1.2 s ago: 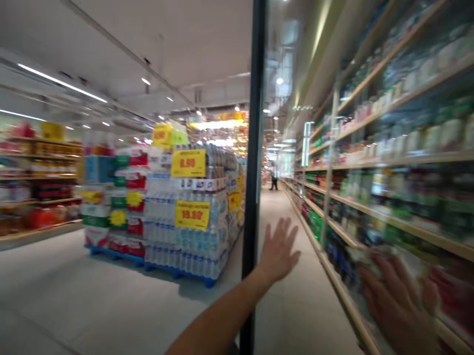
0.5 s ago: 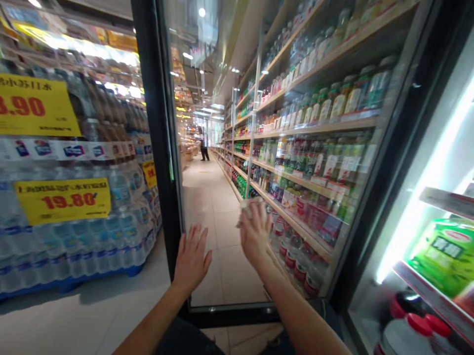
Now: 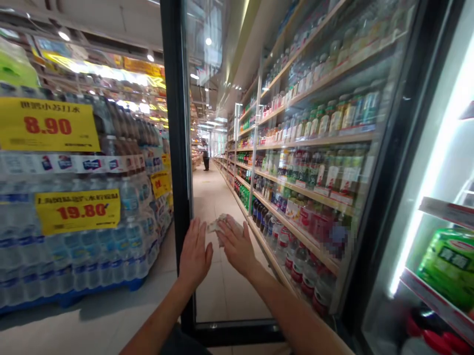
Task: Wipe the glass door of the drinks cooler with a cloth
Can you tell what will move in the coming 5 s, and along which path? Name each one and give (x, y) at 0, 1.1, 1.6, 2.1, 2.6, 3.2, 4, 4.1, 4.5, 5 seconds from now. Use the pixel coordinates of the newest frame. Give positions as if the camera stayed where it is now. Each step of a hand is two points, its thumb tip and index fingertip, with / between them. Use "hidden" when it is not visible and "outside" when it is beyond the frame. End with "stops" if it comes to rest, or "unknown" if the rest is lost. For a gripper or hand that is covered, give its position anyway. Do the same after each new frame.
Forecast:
small whitish cloth: (221, 226) (272, 208) (278, 211) (334, 208) (354, 207) (287, 207) (275, 202) (301, 192) (294, 184) (280, 197)
left hand: (210, 242)/(207, 223) (234, 236)/(235, 217) (247, 236)/(250, 218) (250, 236)/(251, 218) (251, 236)/(251, 217) (250, 238)/(251, 218) (231, 225)/(229, 205) stops
right hand: (231, 235)/(224, 226) (268, 220)/(267, 208) (280, 223)/(278, 210) (318, 218)/(321, 204) (332, 214)/(339, 200) (285, 218)/(282, 205) (276, 214)/(271, 201) (285, 205)/(284, 191) (280, 202)/(278, 189) (274, 215)/(270, 202)

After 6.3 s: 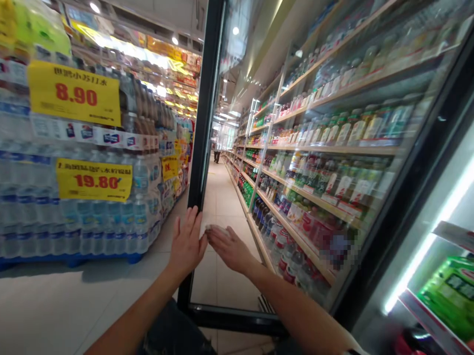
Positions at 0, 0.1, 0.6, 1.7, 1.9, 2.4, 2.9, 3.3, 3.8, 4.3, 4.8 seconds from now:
small whitish cloth: (212, 231) (219, 231) (258, 214) (301, 212) (302, 224) (345, 228) (337, 220) (349, 214) (323, 207) (344, 207) (358, 208)
black-framed glass cooler door: (304, 166) (306, 167) (303, 162) (293, 158) (294, 161) (289, 158) stops
left hand: (204, 233)/(203, 213) (207, 235)/(208, 215) (234, 247)/(238, 229) (257, 237)/(262, 218) (258, 238)/(262, 219) (257, 238)/(263, 217) (266, 236)/(271, 216) (270, 223)/(274, 204) (269, 224)/(273, 206) (269, 225)/(274, 205) (265, 214)/(266, 195)
right hand: (217, 242)/(209, 233) (226, 241)/(218, 233) (257, 236)/(250, 226) (293, 231)/(291, 218) (296, 235)/(293, 221) (327, 235)/(335, 222) (330, 228)/(334, 213) (342, 223)/(352, 207) (324, 218)/(322, 202) (325, 215)/(332, 200) (336, 211)/(347, 198)

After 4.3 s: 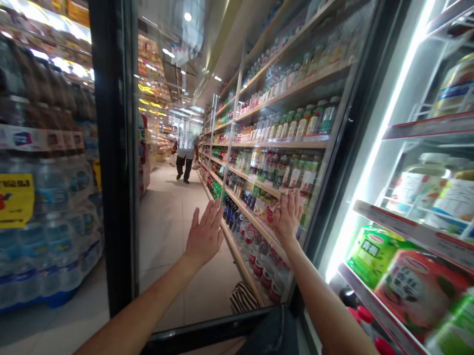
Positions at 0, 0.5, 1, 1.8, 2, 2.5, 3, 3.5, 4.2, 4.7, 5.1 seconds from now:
small whitish cloth: (290, 199) (300, 198) (276, 195) (259, 188) (274, 189) (298, 196) (316, 193) (299, 186) (305, 186) (304, 187) (245, 189)
black-framed glass cooler door: (233, 152) (234, 154) (232, 152) (230, 148) (228, 147) (226, 144) (223, 136) (222, 137) (224, 141) (219, 141) (221, 141)
left hand: (221, 228)/(224, 207) (214, 218)/(215, 197) (216, 218)/(214, 197) (209, 214)/(205, 191) (209, 214)/(206, 191) (210, 215)/(206, 191) (209, 214)/(205, 194) (209, 214)/(206, 194) stops
right hand: (275, 209)/(280, 194) (283, 204)/(292, 190) (266, 206)/(270, 191) (254, 203)/(251, 189) (265, 200)/(265, 185) (285, 204)/(290, 191) (304, 199)/(312, 188) (289, 194)/(291, 180) (297, 195)/(300, 181) (297, 194)/(301, 181) (242, 206)/(240, 191)

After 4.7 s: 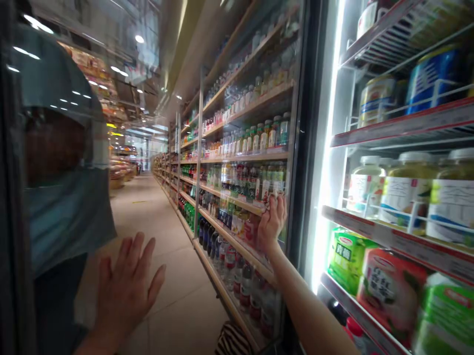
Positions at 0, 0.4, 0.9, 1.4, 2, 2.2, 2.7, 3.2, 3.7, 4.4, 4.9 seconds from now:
small whitish cloth: (274, 202) (209, 217) (216, 210) (197, 213) (194, 195) (162, 208) (173, 188) (130, 189) (158, 191) (249, 184) (238, 185)
black-framed glass cooler door: (169, 166) (171, 165) (175, 168) (177, 170) (184, 171) (184, 172) (190, 170) (187, 170) (183, 169) stops
left hand: (161, 265)/(154, 242) (161, 266)/(154, 242) (155, 270)/(152, 246) (123, 256)/(105, 228) (94, 252)/(72, 220) (96, 254)/(74, 222) (85, 267)/(57, 238) (58, 262)/(16, 229) (97, 230)/(69, 197) (131, 216)/(105, 185) (130, 216)/(105, 185)
right hand: (269, 211)/(270, 196) (208, 239)/(202, 222) (218, 226)/(215, 207) (201, 229)/(194, 211) (178, 221)/(174, 201) (160, 229)/(150, 211) (148, 218)/(143, 198) (118, 220)/(109, 201) (165, 210)/(157, 194) (246, 199)/(245, 183) (243, 201)/(240, 184)

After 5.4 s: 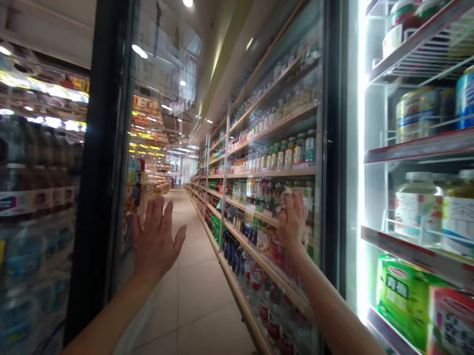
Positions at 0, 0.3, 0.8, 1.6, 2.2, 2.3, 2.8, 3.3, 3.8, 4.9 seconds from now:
small whitish cloth: (290, 198) (259, 193) (264, 190) (208, 179) (163, 214) (210, 194) (244, 207) (242, 237) (280, 239) (290, 259)
left hand: (183, 225)/(171, 200) (184, 225)/(171, 200) (183, 225)/(172, 202) (140, 237)/(124, 209) (135, 243)/(121, 215) (140, 237)/(127, 210) (173, 226)/(160, 201) (201, 266)/(203, 241) (212, 273)/(213, 247) (224, 288)/(226, 261)
right hand: (281, 211)/(281, 196) (260, 210)/(256, 193) (251, 207)/(251, 190) (190, 206)/(186, 190) (177, 226)/(167, 213) (195, 216)/(190, 201) (235, 226)/(231, 211) (244, 251)/(238, 237) (270, 255)/(270, 239) (288, 269)/(292, 251)

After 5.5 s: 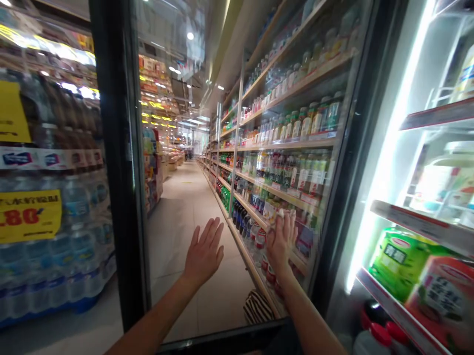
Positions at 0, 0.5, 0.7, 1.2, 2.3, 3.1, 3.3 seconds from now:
small whitish cloth: (282, 218) (252, 216) (217, 228) (213, 215) (205, 209) (193, 215) (205, 237)
black-framed glass cooler door: (239, 158) (244, 158) (244, 158) (247, 159) stops
left hand: (222, 243)/(224, 223) (192, 251)/(192, 230) (187, 251)/(185, 230) (176, 253)/(169, 231) (171, 249)/(160, 227) (152, 261)/(145, 237) (160, 261)/(156, 237)
right hand: (266, 232)/(271, 217) (238, 234)/(238, 219) (219, 240)/(213, 228) (205, 236)/(199, 224) (202, 234)/(194, 224) (195, 241)/(185, 232) (211, 247)/(201, 238)

